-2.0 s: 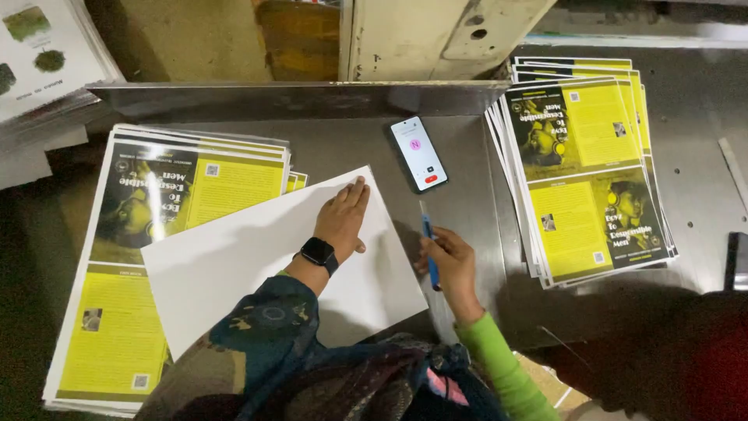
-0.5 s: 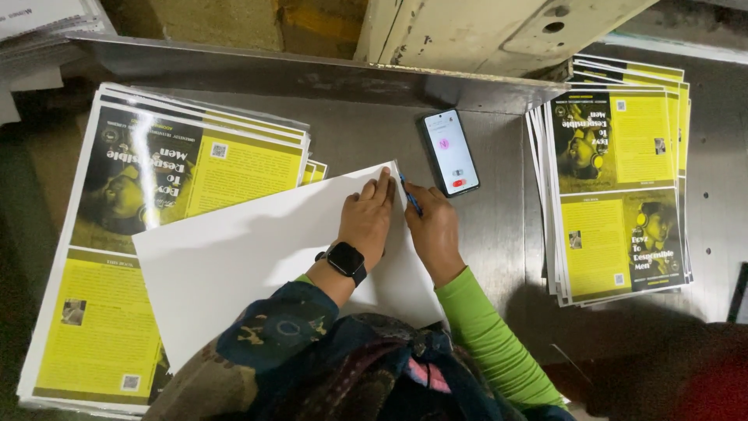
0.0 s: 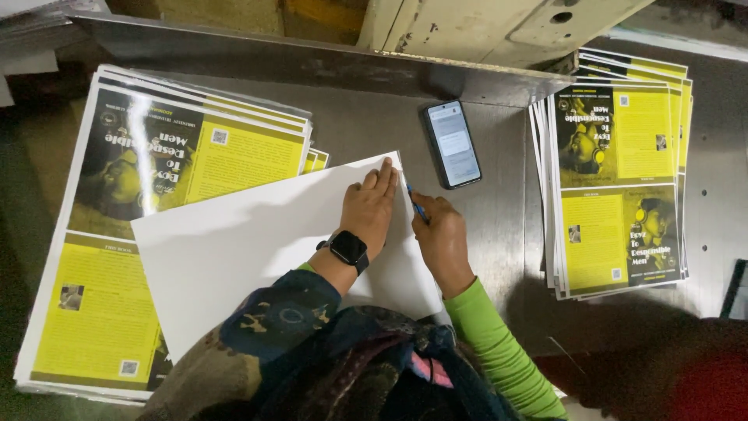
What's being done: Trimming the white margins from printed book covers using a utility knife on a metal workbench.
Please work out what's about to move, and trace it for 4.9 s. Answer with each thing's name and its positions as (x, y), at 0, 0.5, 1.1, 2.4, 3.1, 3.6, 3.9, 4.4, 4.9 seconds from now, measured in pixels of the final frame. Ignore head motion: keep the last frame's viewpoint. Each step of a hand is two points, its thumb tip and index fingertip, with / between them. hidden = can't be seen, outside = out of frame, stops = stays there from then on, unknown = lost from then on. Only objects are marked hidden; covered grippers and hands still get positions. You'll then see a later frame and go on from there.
printed book cover sheet with white back: (290, 264) (290, 264) (290, 264) (290, 264) (289, 267) (315, 273) (317, 276) (329, 301) (346, 328)
blue utility knife: (417, 206) (427, 237) (438, 271) (452, 334) (473, 324) (460, 302) (471, 305) (493, 282) (546, 253)
left hand: (378, 214)/(395, 174) (373, 220)/(394, 172) (379, 238)/(393, 172) (410, 257)/(394, 172) (374, 208)/(351, 157) (376, 193)/(367, 182) (383, 200)/(377, 191) (414, 235)/(412, 222) (449, 267)/(446, 252)
right hand: (419, 218)/(412, 197) (430, 246)/(424, 227) (442, 281)/(435, 262) (458, 357)/(454, 330) (460, 331)/(465, 321) (436, 316)/(447, 310) (444, 316)/(451, 309) (458, 288)/(466, 276) (497, 254)/(511, 243)

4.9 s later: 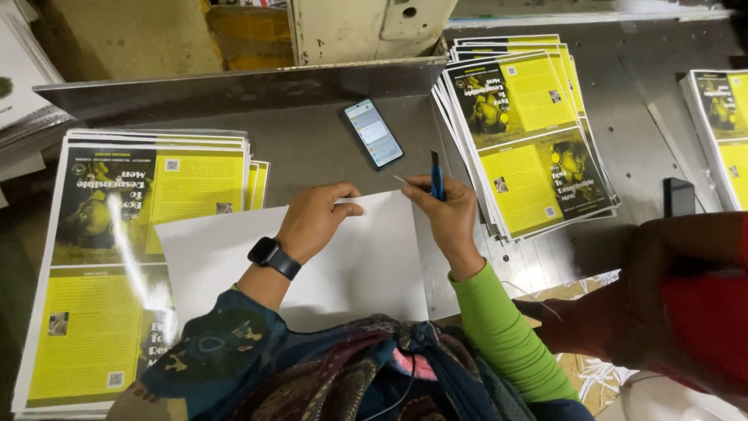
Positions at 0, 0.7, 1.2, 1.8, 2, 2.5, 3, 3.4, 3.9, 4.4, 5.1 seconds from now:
printed book cover sheet with white back: (292, 281) (211, 246) (289, 247) (280, 240) (272, 231) stops
blue utility knife: (436, 178) (559, 331) (537, 306) (368, 181) (319, 151) (305, 140) (305, 142) (307, 142) (315, 152) (332, 169) (360, 202)
left hand: (362, 208)/(361, 200) (366, 241)/(374, 238) (385, 259)/(402, 242) (323, 205)/(303, 161) (305, 183)/(297, 150) (295, 178)/(286, 134) (296, 183)/(286, 134) (296, 180)/(286, 134) (294, 178)/(286, 133) (295, 185)/(288, 134) (319, 198)/(289, 137)
right hand: (399, 189)/(409, 178) (550, 337)/(550, 345) (529, 314)/(533, 298) (374, 202)/(374, 184) (323, 166)/(324, 148) (308, 151)/(298, 133) (311, 151)/(301, 134) (309, 153)/(302, 139) (318, 161)/(310, 148) (336, 180)/(328, 168) (365, 212)/(359, 201)

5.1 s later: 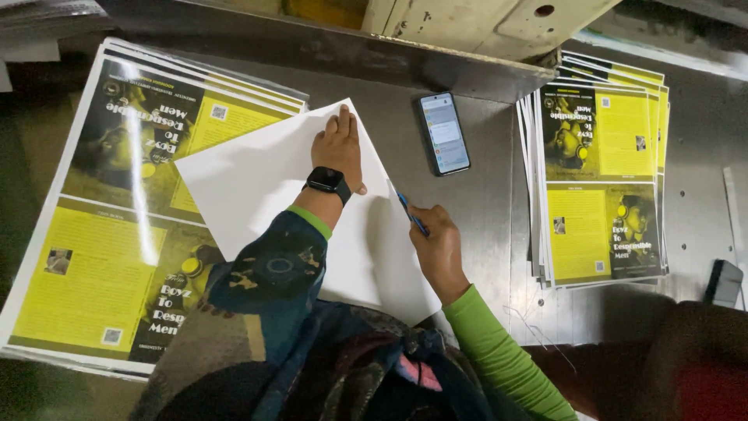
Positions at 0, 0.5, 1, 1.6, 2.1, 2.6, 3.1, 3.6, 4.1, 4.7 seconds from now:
printed book cover sheet with white back: (313, 228) (313, 228) (313, 228) (313, 228) (313, 228) (313, 228) (313, 228) (328, 241) (412, 371) outside
blue utility knife: (411, 214) (426, 241) (439, 269) (452, 298) (465, 320) (472, 333) (485, 338) (491, 338) (560, 365) outside
left hand: (364, 195)/(351, 119) (374, 202)/(352, 119) (378, 202)/(353, 116) (376, 204)/(353, 116) (378, 203)/(354, 115) (376, 202)/(357, 117) (381, 203)/(369, 139) (373, 354)/(407, 306) (352, 408)/(429, 373) outside
right hand: (414, 226)/(410, 212) (429, 250)/(422, 238) (440, 277)/(435, 257) (452, 306)/(450, 287) (465, 329)/(463, 311) (473, 348)/(473, 333) (486, 358)/(494, 338) (475, 351)/(483, 342) (515, 368)/(519, 361) outside

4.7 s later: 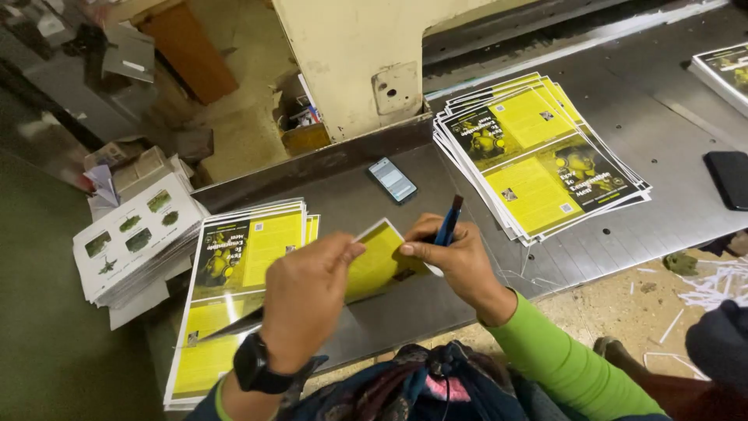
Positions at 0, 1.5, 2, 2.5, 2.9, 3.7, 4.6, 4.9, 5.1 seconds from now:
printed book cover sheet with white back: (345, 275) hidden hidden (312, 257) (312, 239) (351, 233) (384, 227) (350, 230) (325, 217)
blue utility knife: (449, 223) (519, 278) (644, 328) (589, 303) (529, 267) (500, 253) (504, 253) (482, 239) (494, 230)
right hand: (402, 250)/(403, 248) (541, 282)/(524, 263) (637, 336)/(638, 334) (615, 324)/(595, 293) (498, 276)/(505, 234) (465, 261)/(464, 259) (468, 259)/(471, 253) (452, 251)/(456, 244) (465, 247)/(465, 241)

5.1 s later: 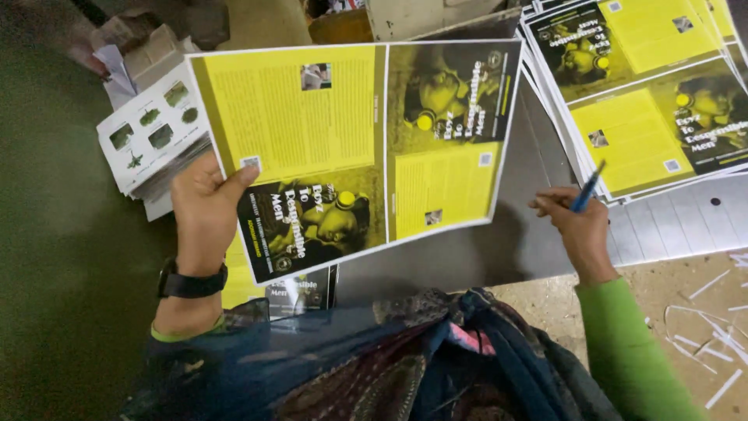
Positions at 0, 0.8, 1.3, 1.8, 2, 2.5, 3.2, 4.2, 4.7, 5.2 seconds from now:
printed book cover sheet with white back: (372, 152) (348, 213) (346, 198) (333, 205) stops
blue utility knife: (587, 191) (599, 221) (438, 143) (422, 134) (419, 131) (415, 136) (412, 139) (430, 171) (437, 180) (443, 193)
left hand: (258, 166)/(254, 146) (253, 260)/(283, 249) (408, 175)/(408, 125) (398, 188)/(402, 130) (399, 165)/(403, 124) (383, 157)/(393, 121) stops
right hand: (540, 205)/(541, 198) (588, 236)/(595, 216) (439, 160)/(439, 141) (422, 142)/(418, 126) (420, 141)/(415, 125) (416, 144)/(409, 129) (416, 150)/(409, 138) (435, 184)/(428, 171) (442, 190)/(435, 179) (448, 204)/(441, 192)

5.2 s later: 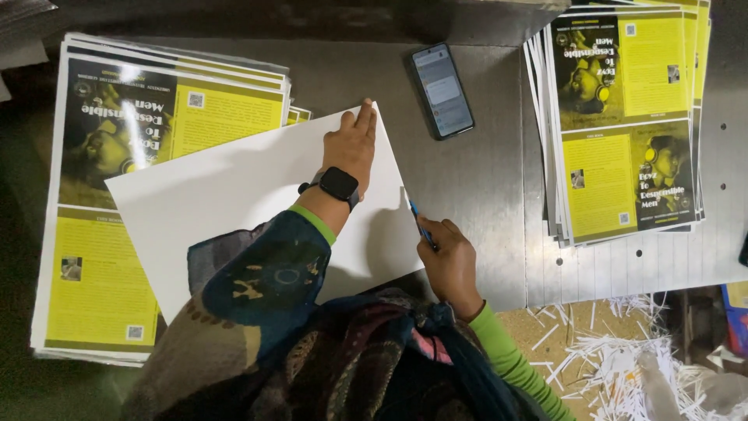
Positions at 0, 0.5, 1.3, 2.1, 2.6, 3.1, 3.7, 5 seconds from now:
printed book cover sheet with white back: (267, 216) (267, 216) (267, 216) (267, 216) (271, 240) (271, 239) (283, 258) (326, 332)
blue utility knife: (422, 226) (429, 250) (438, 281) (485, 297) (499, 317) (473, 315) (439, 290) (533, 360)
left hand: (351, 161)/(374, 113) (349, 168)/(374, 113) (357, 199)/(371, 111) (367, 263)/(383, 202) (323, 326)/(347, 300) (304, 339)/(330, 310) (337, 338)/(344, 296) (378, 366)/(389, 350)
right hand: (425, 240)/(419, 224) (432, 263)/(425, 247) (445, 307)/(437, 281) (483, 320)/(490, 306) (473, 331)/(478, 320) (452, 337)/(455, 317) (427, 317)/(420, 290) (482, 371)/(490, 351)

